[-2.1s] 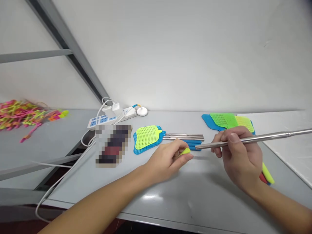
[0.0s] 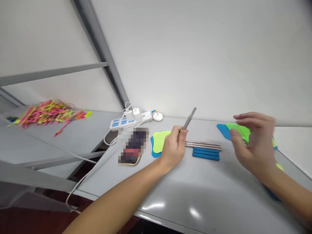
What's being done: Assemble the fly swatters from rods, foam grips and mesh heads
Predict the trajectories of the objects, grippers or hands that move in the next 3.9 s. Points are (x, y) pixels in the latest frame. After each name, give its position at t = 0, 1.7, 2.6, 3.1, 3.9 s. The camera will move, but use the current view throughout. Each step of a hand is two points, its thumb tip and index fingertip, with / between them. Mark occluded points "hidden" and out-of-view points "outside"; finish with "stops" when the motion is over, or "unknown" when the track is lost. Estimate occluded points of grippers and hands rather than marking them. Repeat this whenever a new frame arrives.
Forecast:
telescopic metal rod: (188, 122) (204, 144) (207, 144) (211, 148) (209, 145)
yellow-green mesh swatter head: (160, 140) hidden (255, 127) (263, 127) (249, 130)
left hand: (185, 133)/(187, 134) (195, 150)/(199, 149) (200, 151)/(200, 157) (203, 156)/(202, 162) (201, 154)/(197, 156)

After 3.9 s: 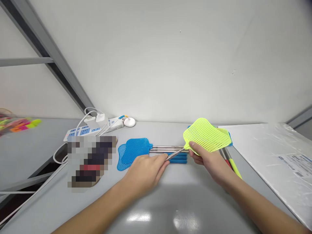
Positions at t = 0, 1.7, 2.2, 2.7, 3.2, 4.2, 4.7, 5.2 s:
yellow-green foam grip: hidden (141, 181) (128, 205) (115, 154) (65, 154) outside hidden hidden
telescopic metal rod: (175, 153) (192, 151) (195, 159) (194, 150) (214, 157) hidden hidden outside
yellow-green mesh swatter head: (206, 136) (259, 123) (250, 135) (308, 149) hidden hidden hidden hidden
left hand: (168, 163)/(165, 165) (162, 163)/(155, 177) (173, 173)/(169, 194) (158, 155)/(150, 160) (127, 155)/(120, 157) outside unknown
right hand: (191, 141)/(194, 155) (223, 125)/(234, 137) (184, 157)/(193, 172) (199, 143)/(211, 160) (295, 147)/(309, 173) unknown

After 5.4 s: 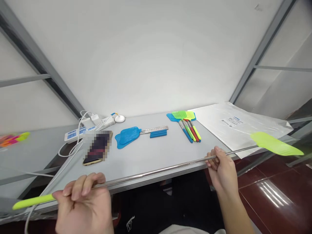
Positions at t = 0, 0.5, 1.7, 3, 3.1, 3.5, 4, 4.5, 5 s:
yellow-green foam grip: (34, 201) outside (86, 192) (95, 187) (113, 181) (145, 184) (124, 176) (132, 184) (173, 178)
telescopic metal rod: (163, 170) (155, 180) (191, 168) (172, 166) (172, 167) (178, 177) (155, 168) (162, 171) (199, 166)
yellow-green mesh swatter head: (274, 144) (270, 169) (285, 160) (249, 156) (238, 160) (219, 174) (193, 159) (199, 158) (237, 151)
left hand: (58, 193)/(65, 198) (105, 189)/(120, 192) (137, 176)/(152, 167) (85, 174)/(90, 180) (101, 166)/(108, 174) (135, 167)/(148, 179) (114, 163)/(116, 176) (101, 173)/(109, 177) (166, 169)/(169, 167)
right hand: (217, 148)/(221, 163) (215, 159)/(218, 179) (211, 156)/(198, 162) (225, 142)/(217, 137) (213, 144)/(202, 139) (185, 157)/(166, 159) (194, 158)/(177, 147) (196, 157)/(183, 147) (186, 161)/(174, 158)

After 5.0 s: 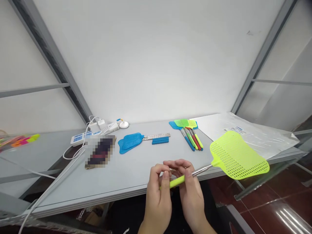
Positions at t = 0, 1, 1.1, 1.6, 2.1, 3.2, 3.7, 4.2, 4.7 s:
yellow-green foam grip: (175, 183) hidden hidden (194, 143) stops
telescopic metal rod: (200, 171) hidden hidden (191, 133) stops
yellow-green mesh swatter head: (238, 156) (188, 122) stops
telescopic metal rod: hidden hidden hidden (150, 138) (162, 121) (207, 146) (186, 150) (172, 156) (172, 169)
blue foam grip: (160, 142) (160, 142) (160, 142) (160, 142) (160, 142) (156, 174) (156, 185) (151, 186) (144, 190)
left hand: (167, 173)/(170, 172) (155, 164)/(155, 165) (155, 165)/(155, 165) (155, 166)/(155, 166) (156, 158)/(156, 151) (152, 175)/(154, 173) (165, 181)/(161, 177) (160, 183)/(152, 178) (130, 170)/(145, 168)
right hand: (187, 166)/(175, 162) (190, 132)/(192, 133) (186, 128)/(188, 129) (152, 137)/(152, 134) (164, 124)/(164, 122) (201, 140)/(197, 152) (179, 145)/(177, 159) (163, 156)/(156, 159) (186, 145)/(181, 167)

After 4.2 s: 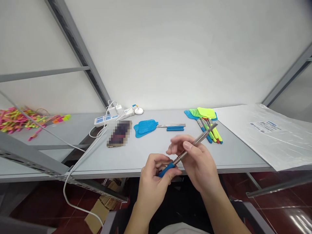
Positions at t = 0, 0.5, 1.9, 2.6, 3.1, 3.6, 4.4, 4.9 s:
telescopic metal rod: (195, 143) (192, 156) (134, 132) (134, 132) (172, 146) (184, 150) stops
blue foam grip: (166, 170) (160, 172) (134, 152) (134, 145) (159, 160) (168, 161) stops
blue mesh swatter head: (147, 127) (147, 127) (147, 127) (143, 125) (197, 119) (209, 133) (208, 134) (206, 132)
left hand: (177, 168)/(168, 162) (148, 151)/(162, 152) (137, 151)/(141, 153) (134, 145)/(141, 148) (165, 158)/(168, 157) (174, 161)/(175, 156) stops
right hand: (185, 142)/(177, 144) (210, 133)/(203, 156) (139, 116)/(137, 118) (137, 132)/(141, 115) (219, 114)/(190, 108) (233, 135)/(207, 121) (209, 133)/(205, 125) (199, 135)/(186, 132)

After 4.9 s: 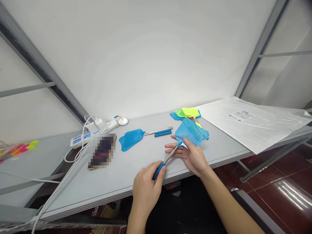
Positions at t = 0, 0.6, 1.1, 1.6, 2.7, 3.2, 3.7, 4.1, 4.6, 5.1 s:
telescopic metal rod: (171, 154) (156, 166) (171, 158) (177, 152) (168, 164) (169, 170) (173, 167) (179, 169) (173, 166) (207, 158)
blue foam grip: (158, 171) (134, 182) (151, 179) (156, 161) (142, 175) (138, 180) (121, 186) (128, 190) (76, 199) (126, 186)
blue mesh swatter head: (192, 133) (183, 147) (190, 139) (203, 141) (201, 153) (204, 159) (227, 148) (227, 150) (262, 141) (288, 127)
left hand: (163, 169)/(164, 165) (111, 170)/(116, 179) (124, 169)/(129, 177) (151, 159)/(148, 154) (150, 166)/(159, 165) (146, 171)/(156, 172) (135, 173)/(145, 176) (167, 169)/(174, 177) (125, 173)/(124, 196) (155, 167)/(162, 185)
right hand: (184, 137)/(172, 137) (174, 149)/(160, 149) (183, 144)/(171, 144) (189, 143)/(176, 140) (175, 160)/(170, 159) (181, 162)/(176, 163) (205, 152)/(201, 153) (180, 167)/(175, 170) (217, 148)/(211, 151) (194, 157)/(188, 160)

